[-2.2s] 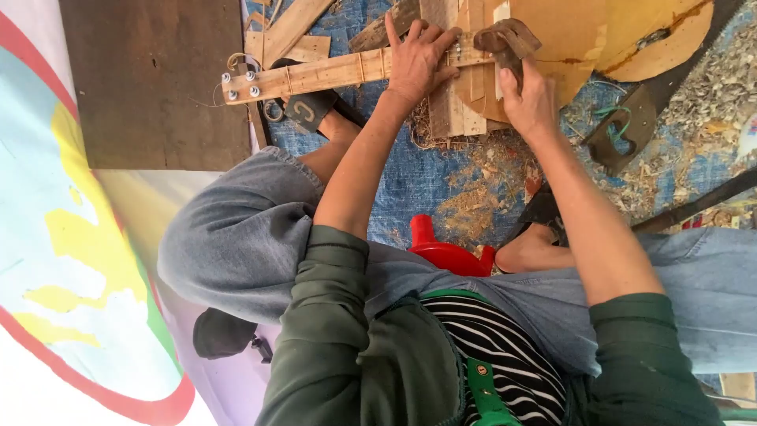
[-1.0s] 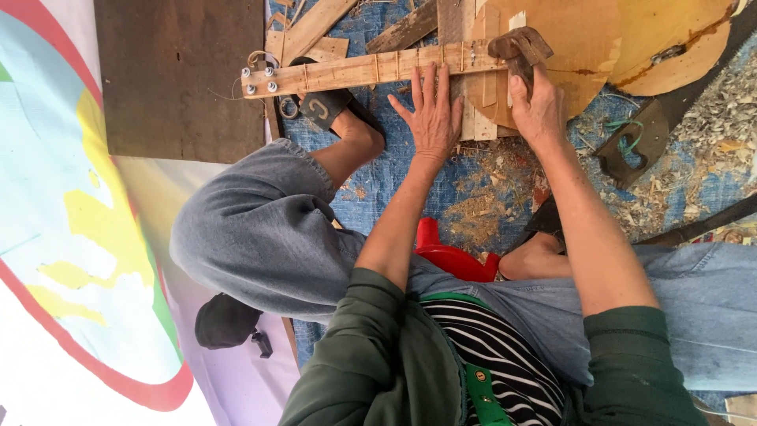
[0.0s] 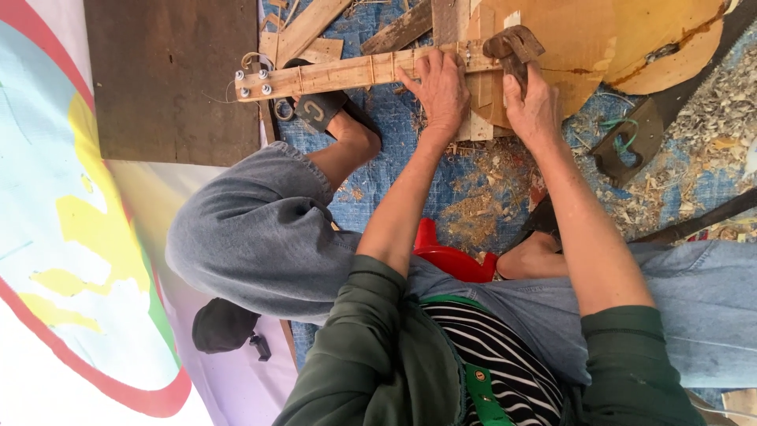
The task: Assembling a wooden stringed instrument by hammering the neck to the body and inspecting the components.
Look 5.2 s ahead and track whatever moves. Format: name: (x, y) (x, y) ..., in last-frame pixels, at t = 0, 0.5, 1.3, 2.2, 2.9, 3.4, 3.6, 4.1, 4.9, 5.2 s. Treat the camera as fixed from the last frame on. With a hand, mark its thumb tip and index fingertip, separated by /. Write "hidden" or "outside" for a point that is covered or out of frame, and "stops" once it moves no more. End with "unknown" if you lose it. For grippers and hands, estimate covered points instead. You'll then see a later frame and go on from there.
claw hammer with wooden handle: (518, 71) (517, 73) (531, 63) (533, 73) (570, 65) (568, 52) (547, 52) (557, 59) (573, 69) (555, 73)
left hand: (448, 73)/(454, 65) (479, 60)/(458, 70) (454, 79)/(453, 38) (445, 81)/(456, 37) (442, 78)/(457, 36) (439, 76)/(456, 36) (440, 78)/(457, 38) (433, 76)/(453, 36) (430, 62)/(450, 30) (427, 75)/(441, 43)
right hand: (508, 74)/(513, 74) (505, 75)/(514, 76) (524, 69)/(524, 70) (530, 75)/(528, 84) (554, 64)/(548, 92) (555, 43)/(548, 56) (551, 60)/(542, 80) unknown

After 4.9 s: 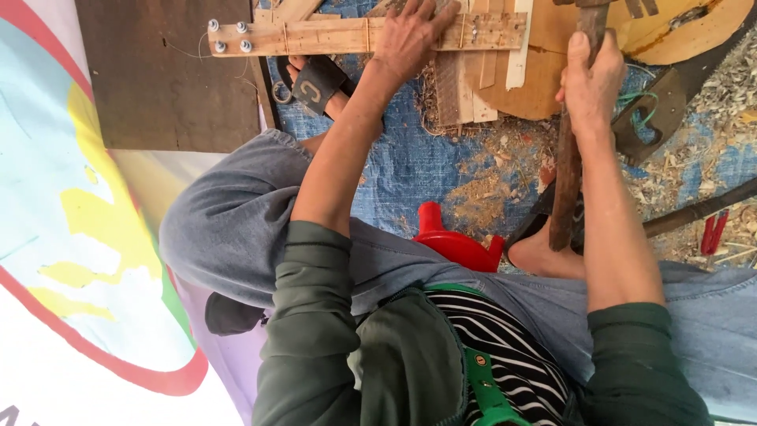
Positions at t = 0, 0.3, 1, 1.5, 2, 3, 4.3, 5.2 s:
wooden stringed instrument with round body: (468, 32) (461, 37) (464, 39) (466, 36) (464, 33) outside (467, 53) (464, 54)
claw hammer with wooden handle: (588, 41) (567, 46) (548, 41) (541, 44) (537, 47) (643, 105) hidden hidden
left hand: (433, 37)/(454, 1) (430, 51)/(445, 16) (431, 57)/(451, 10) (430, 54)/(451, 11) (426, 53)/(450, 13) (413, 27)/outside (421, 58)/(445, 34) (392, 78)/(383, 83)
right hand: (578, 34)/(574, 51) (555, 45)/(553, 52) (551, 31)/(549, 44) (546, 40)/(544, 51) (541, 55)/(546, 61) (629, 106)/(657, 101) (608, 66)/(611, 56) (604, 69)/(597, 66)

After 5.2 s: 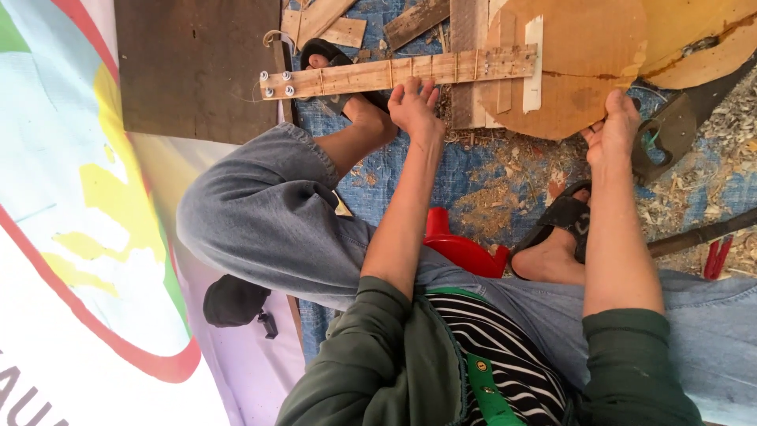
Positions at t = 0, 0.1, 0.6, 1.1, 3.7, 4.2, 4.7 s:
wooden stringed instrument with round body: (483, 64) (483, 63) (486, 65) (487, 65) (543, 23) (497, 44) (444, 93)
left hand: (411, 81)/(402, 86) (411, 82)/(400, 83) (415, 75)/(415, 80) (471, 79)/(470, 72) (397, 52)/(366, 16) (355, 56)/(396, 29) (309, 73)/(326, 38)

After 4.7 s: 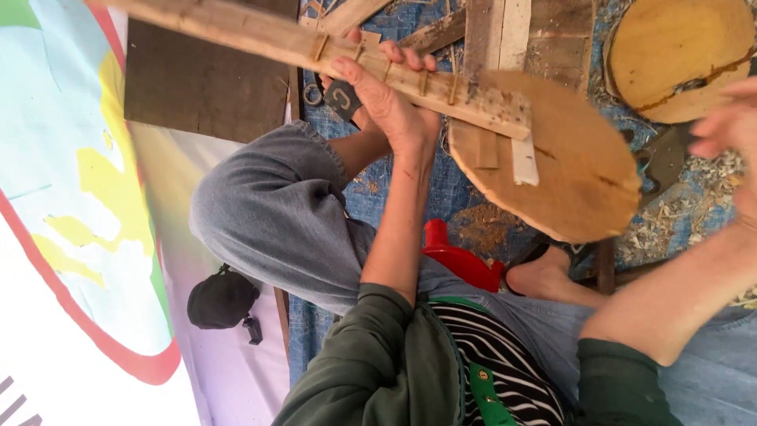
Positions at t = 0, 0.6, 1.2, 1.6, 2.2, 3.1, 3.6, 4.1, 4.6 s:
wooden stringed instrument with round body: (467, 99) (497, 127) (501, 129) (504, 138) (514, 136) (516, 149) (520, 140) (514, 104) (516, 116)
left hand: (341, 68)/(360, 38) (413, 46)/(428, 29) (426, 47)/(439, 30) (439, 42)/(455, 24) (458, 42)/(470, 21) (461, 42)/(479, 25) (441, 48)/(494, 64) (388, 76)/(413, 23) (381, 64)/(424, 34)

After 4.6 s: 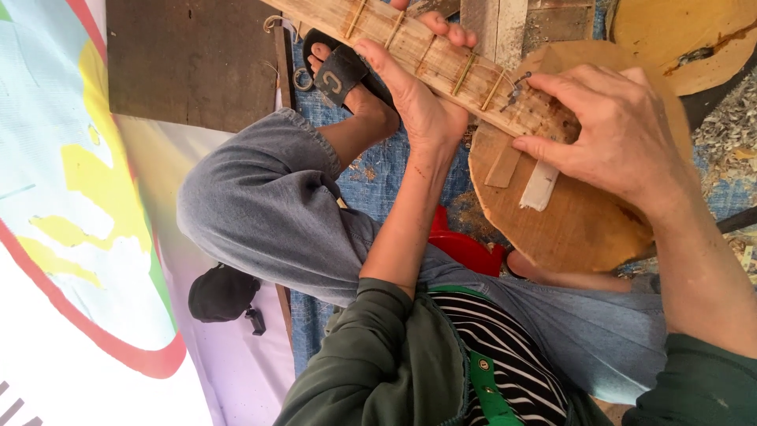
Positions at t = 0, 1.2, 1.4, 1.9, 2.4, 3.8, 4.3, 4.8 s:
wooden stringed instrument with round body: (505, 99) (509, 98) (509, 102) (512, 115) (512, 119) (508, 128) (511, 141) (508, 140)
left hand: (360, 48)/(404, 14) (347, 88)/(399, 11) (339, 84)/(391, 17) (339, 79)/(391, 16) (341, 79)/(394, 18) (365, 57)/(484, 44) (388, 41)/(511, 46) (390, 23)/(499, 32)
right hand: (520, 147)/(532, 81) (506, 133)/(521, 88) (554, 105)/(562, 97) (541, 108)/(541, 108) (537, 110)/(540, 113) (535, 102)/(513, 118) (525, 104)/(513, 124) (530, 96)/(509, 112)

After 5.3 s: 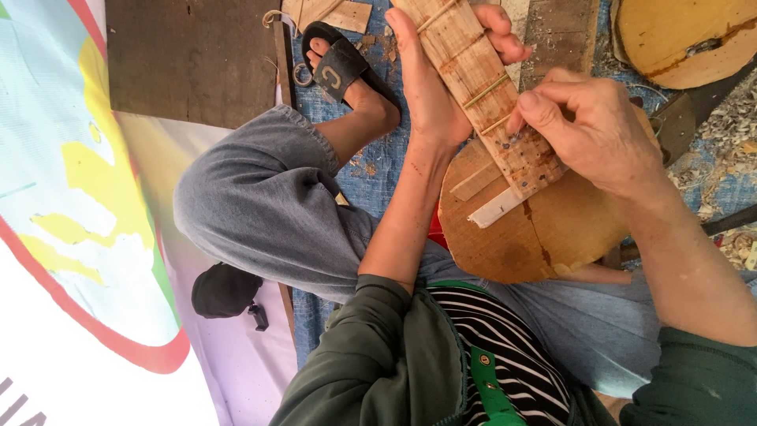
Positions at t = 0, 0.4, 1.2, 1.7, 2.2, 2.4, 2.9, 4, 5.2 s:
wooden stringed instrument with round body: (509, 140) (511, 141) (503, 108) (501, 98) (504, 91) (504, 91) (506, 90) (479, 62) (494, 56)
claw hammer with wooden handle: (596, 246) (596, 246) (596, 246) (596, 246) (596, 246) (596, 246) (596, 246) (596, 246) (613, 140)
left hand: (390, 20)/(502, 30) (391, 23)/(506, 35) (364, 46)/(424, 5) (358, 60)/(411, 2) (359, 73)/(394, 22) (369, 76)/(393, 24) (376, 76)/(396, 28) (337, 70)/(366, 6) (421, 55)/(417, 57)
right hand: (521, 98)/(512, 128) (531, 85)/(518, 129) (494, 109)/(507, 104) (491, 93)/(496, 94) (507, 87)/(530, 73) (511, 75)/(528, 75) (542, 67)/(531, 82) (625, 43)/(652, 11) (594, 154)/(621, 157)

